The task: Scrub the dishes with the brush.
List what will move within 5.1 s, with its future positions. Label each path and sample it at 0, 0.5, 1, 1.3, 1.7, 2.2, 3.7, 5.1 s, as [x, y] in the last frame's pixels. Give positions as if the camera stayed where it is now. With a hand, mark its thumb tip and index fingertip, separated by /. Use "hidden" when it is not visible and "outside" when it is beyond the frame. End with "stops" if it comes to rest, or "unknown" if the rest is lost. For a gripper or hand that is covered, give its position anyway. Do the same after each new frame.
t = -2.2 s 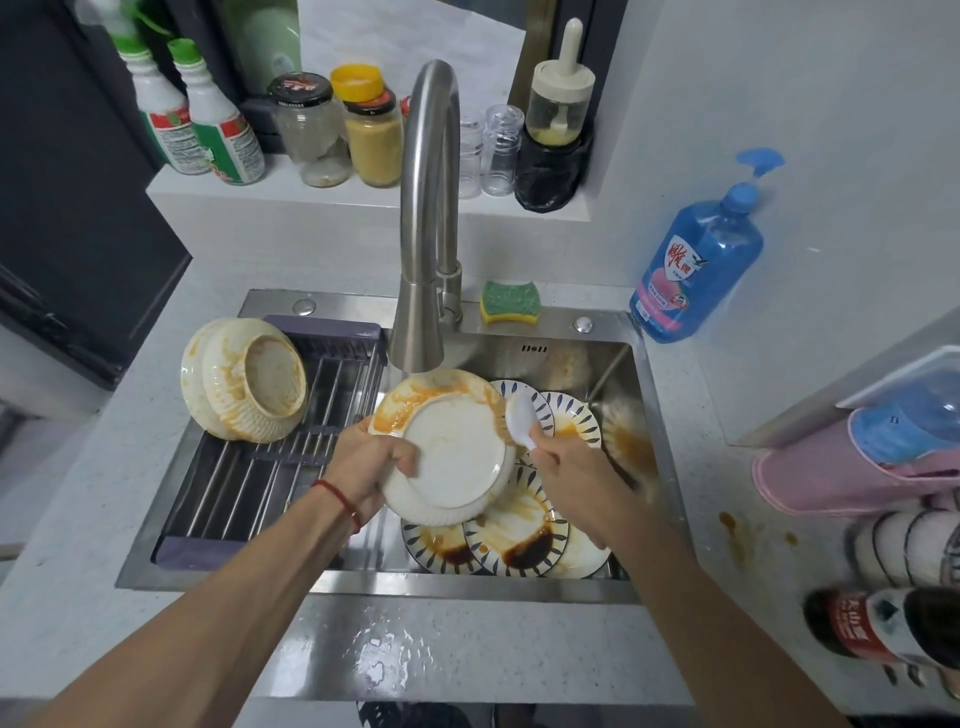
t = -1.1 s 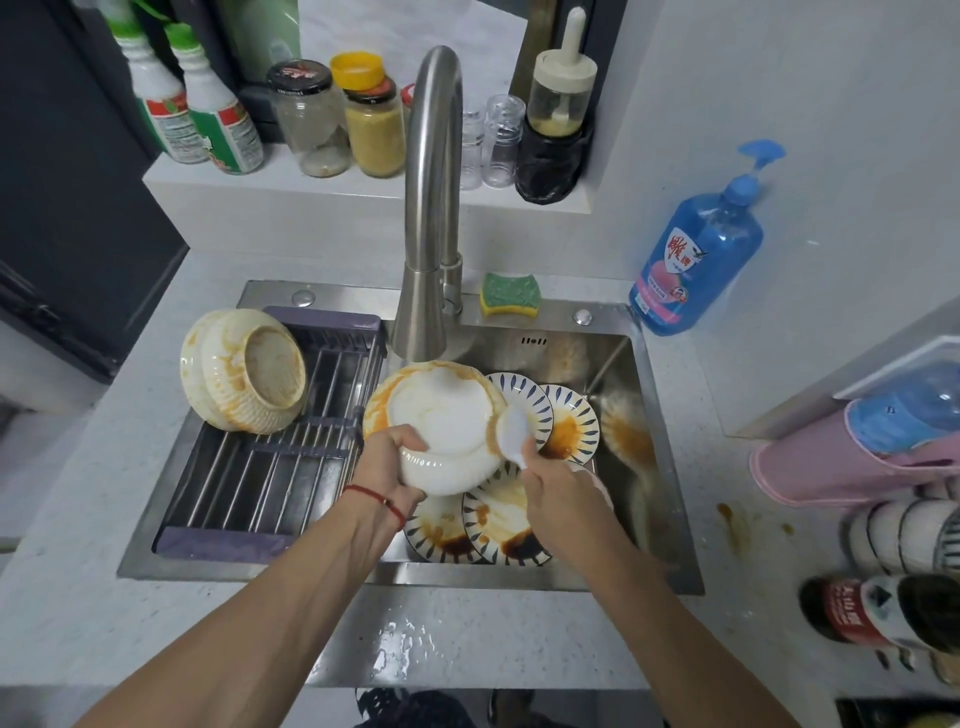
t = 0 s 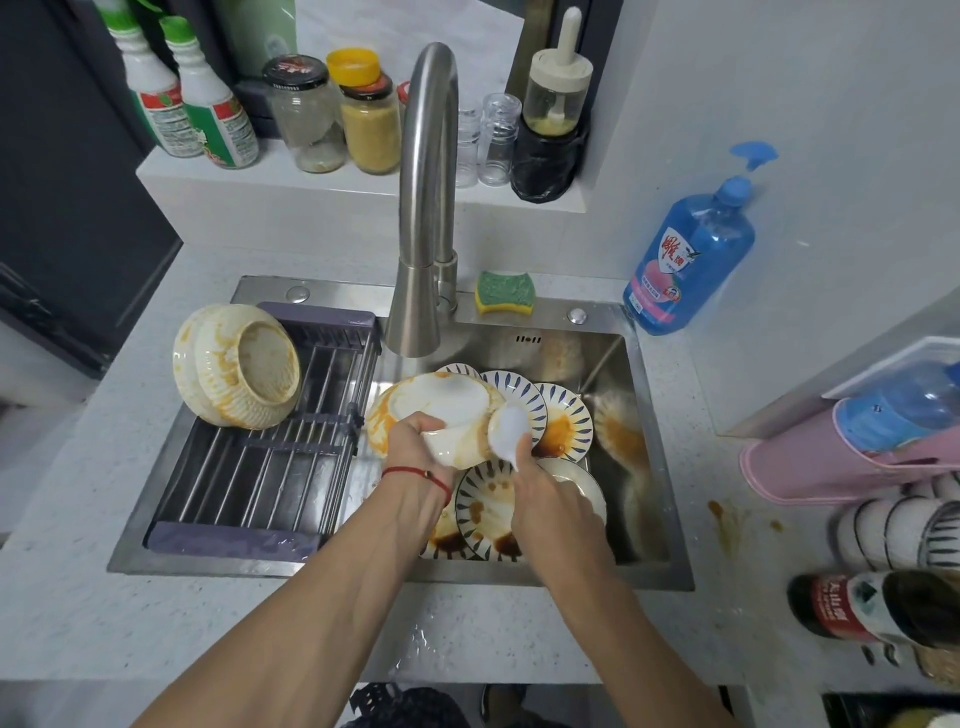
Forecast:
white dish brush: [507, 429] [503, 405] [512, 410] [518, 425] [504, 430] [519, 424] [516, 426] [551, 396]
cream ribbed bowl: [435, 419] [464, 430] [468, 445] [468, 438] [468, 433] [467, 430] [469, 434] [479, 436]
left hand: [444, 429]/[447, 403] [474, 448]/[454, 396] [466, 464]/[462, 405] [470, 457]/[459, 400] [469, 449]/[462, 397] [463, 444]/[460, 396] [461, 444]/[464, 393] [478, 457]/[482, 413]
right hand: [515, 493]/[523, 422] [516, 437]/[513, 403] [532, 446]/[529, 403] [537, 459]/[538, 415] [520, 469]/[521, 421] [536, 459]/[538, 417] [533, 468]/[533, 415] [570, 427]/[569, 384]

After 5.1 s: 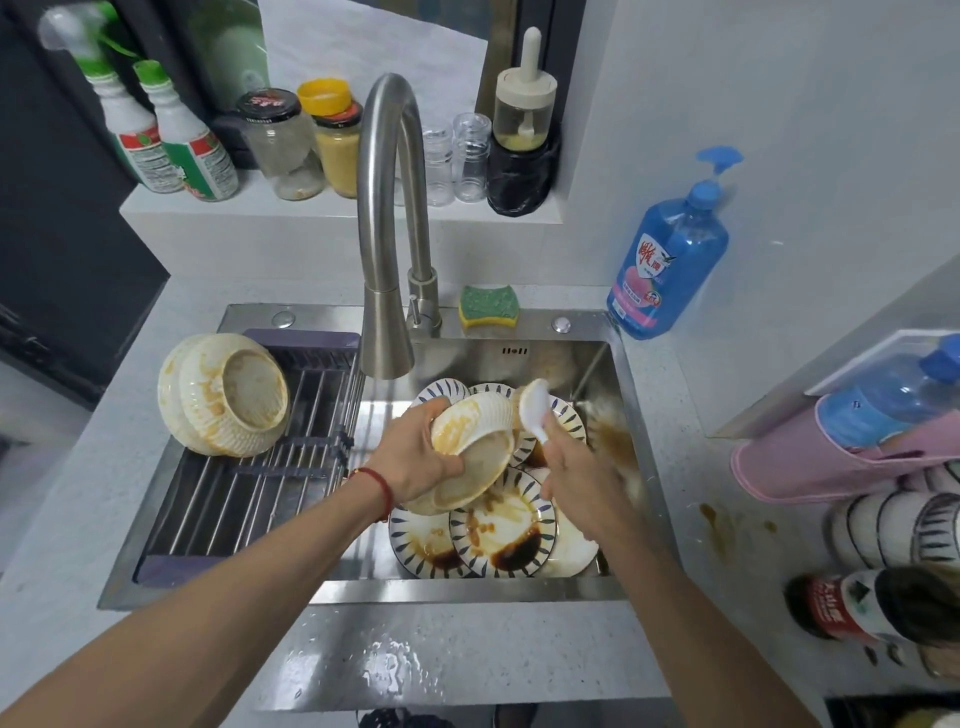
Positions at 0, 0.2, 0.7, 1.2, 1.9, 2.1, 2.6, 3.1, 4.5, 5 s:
white dish brush: [533, 408] [477, 421] [450, 429] [435, 425] [440, 412] [400, 427] [477, 418] [450, 416] [465, 469] [504, 462]
cream ribbed bowl: [462, 453] [444, 459] [432, 471] [411, 476] [401, 468] [388, 477] [404, 466] [365, 453] [232, 394] [248, 395]
left hand: [462, 474]/[464, 430] [458, 468]/[457, 429] [446, 475]/[453, 424] [419, 479]/[425, 437] [396, 491]/[401, 453] [402, 491]/[405, 446] [386, 494]/[398, 442] [338, 485]/[350, 426] [247, 398]/[224, 372] unknown
right hand: [553, 439]/[550, 396] [514, 465]/[503, 404] [491, 485]/[475, 414] [473, 474]/[454, 412] [480, 451]/[463, 404] [446, 473]/[422, 414] [501, 448]/[493, 410] [470, 440]/[458, 416] [466, 577]/[468, 524] [515, 492]/[513, 470]

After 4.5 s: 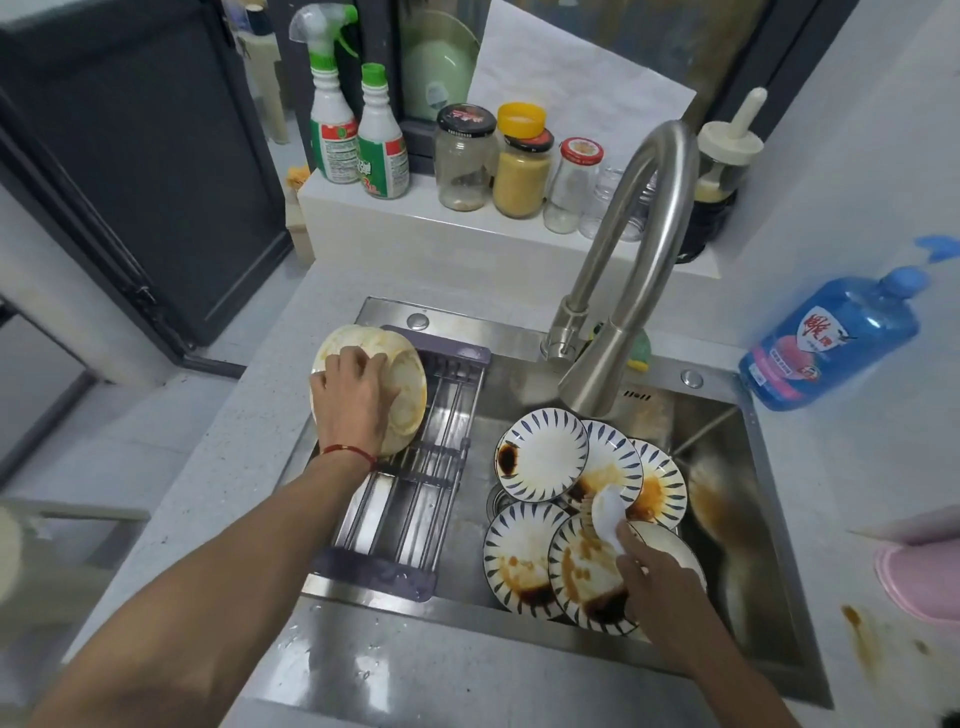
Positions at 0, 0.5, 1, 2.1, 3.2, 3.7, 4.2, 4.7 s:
white dish brush: [607, 515] [637, 514] [686, 501] [598, 456] [626, 473] [662, 482] [646, 521] [660, 500]
white shallow bowl with dark-striped inner rim: hidden hidden hidden [633, 492] [633, 521] [632, 513] [615, 505] [625, 521]
right hand: [603, 632]/[604, 574] [652, 549]/[643, 523] [707, 539]/[690, 525] [624, 516]/[621, 445] [655, 521]/[638, 468] [682, 533]/[673, 471] [669, 567]/[657, 505] [690, 549]/[685, 486]

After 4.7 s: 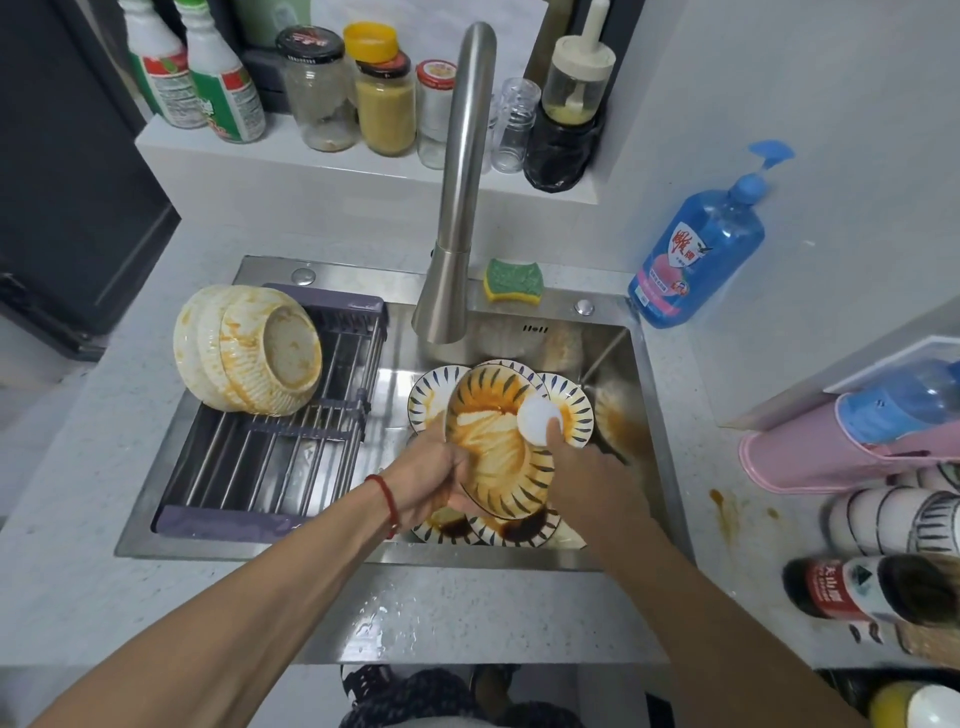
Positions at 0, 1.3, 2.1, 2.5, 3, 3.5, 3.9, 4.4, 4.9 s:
white dish brush: [537, 419] [524, 418] [515, 449] [541, 407] [501, 475] [504, 470] [547, 423] [563, 375] [597, 380]
white shallow bowl with dark-striped inner rim: [502, 441] [508, 430] [495, 423] [505, 433] [498, 427] [498, 418] [481, 424] [490, 441] [513, 422]
left hand: [467, 487]/[495, 427] [472, 479]/[494, 416] [459, 470]/[486, 401] [470, 475]/[498, 411] [463, 457]/[484, 430] [460, 462]/[478, 405] [436, 458]/[450, 388] [442, 434]/[462, 432] [512, 435]/[488, 403]
right hand: [564, 459]/[559, 403] [555, 465]/[540, 403] [551, 492]/[535, 427] [566, 450]/[560, 391] [547, 514]/[517, 451] [544, 505]/[524, 445] [568, 456]/[561, 418] [521, 468]/[555, 435] [565, 423]/[572, 433]

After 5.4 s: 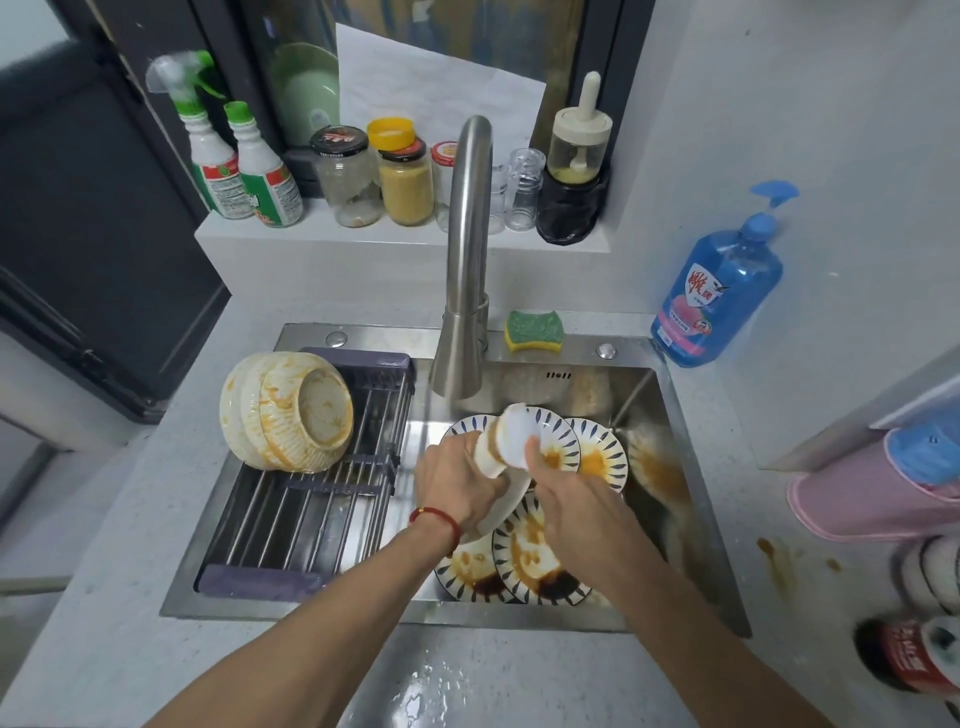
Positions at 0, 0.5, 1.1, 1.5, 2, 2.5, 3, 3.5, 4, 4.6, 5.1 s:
white dish brush: [514, 440] [512, 447] [567, 449] [547, 442] [549, 453] [530, 469] [515, 484] [503, 496] [544, 460] [536, 477] [516, 475]
white shallow bowl with dark-striped inner rim: [489, 477] [478, 486] [492, 492] [475, 488] [461, 476] [457, 465] [463, 461] [472, 462] [494, 478] [490, 477] [499, 471]
left hand: [512, 471]/[496, 450] [507, 483]/[494, 457] [493, 507]/[478, 469] [478, 490]/[457, 446] [457, 469]/[438, 441] [455, 466]/[443, 455] [471, 467]/[474, 452] [487, 477]/[488, 458] [502, 495]/[478, 448] [495, 498]/[481, 436] [500, 487]/[485, 432]
right hand: [544, 485]/[532, 423] [544, 490]/[534, 429] [589, 475]/[578, 438] [582, 469]/[563, 434] [571, 480]/[556, 444] [553, 514]/[546, 453] [539, 544]/[538, 467] [540, 564]/[530, 477] [569, 504]/[560, 454] [559, 524]/[549, 461] [538, 537]/[536, 462]

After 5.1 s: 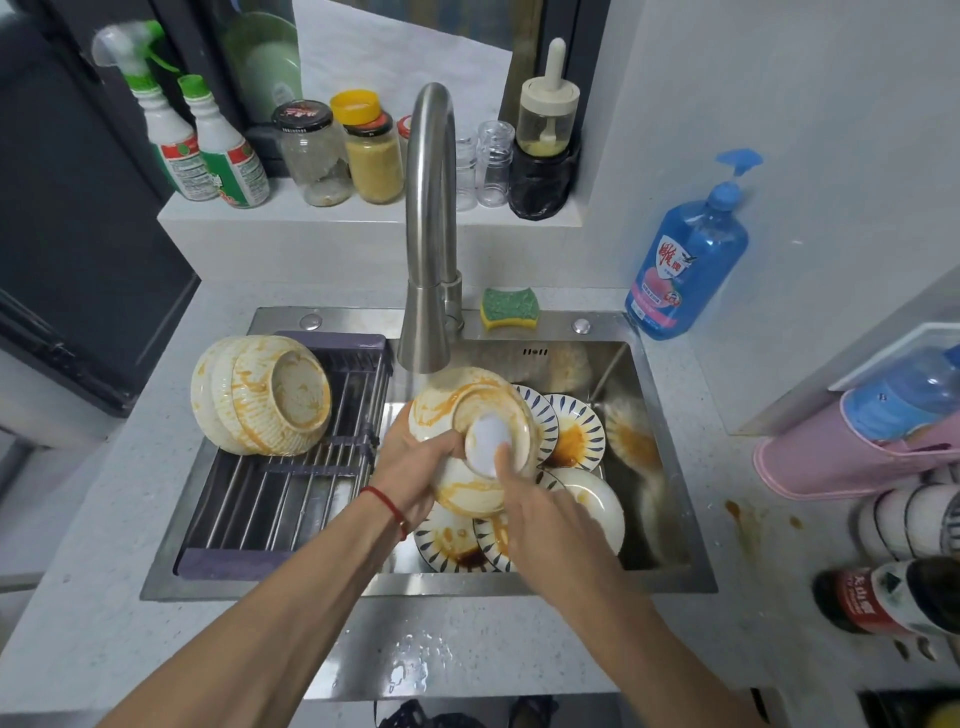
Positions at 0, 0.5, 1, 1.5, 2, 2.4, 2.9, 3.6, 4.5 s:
white dish brush: [489, 444] [523, 423] [498, 451] [539, 422] [600, 374] [529, 410] [512, 411] [497, 405] [471, 413]
white shallow bowl with dark-striped inner rim: [473, 441] [481, 445] [477, 452] [485, 464] [506, 449] [476, 451] [457, 460] [435, 454] [418, 469]
left hand: [473, 457]/[459, 404] [477, 462]/[464, 406] [473, 463]/[458, 408] [484, 466]/[477, 415] [499, 463]/[491, 417] [480, 468]/[477, 423] [472, 474]/[471, 425] [435, 477]/[445, 428] [425, 489]/[434, 449]
right hand: [511, 503]/[508, 431] [543, 477]/[541, 410] [526, 518]/[516, 439] [560, 462]/[561, 415] [541, 442]/[562, 418] [545, 447]/[544, 396] [527, 451]/[526, 393] [513, 439]/[511, 396] [493, 448]/[488, 403]

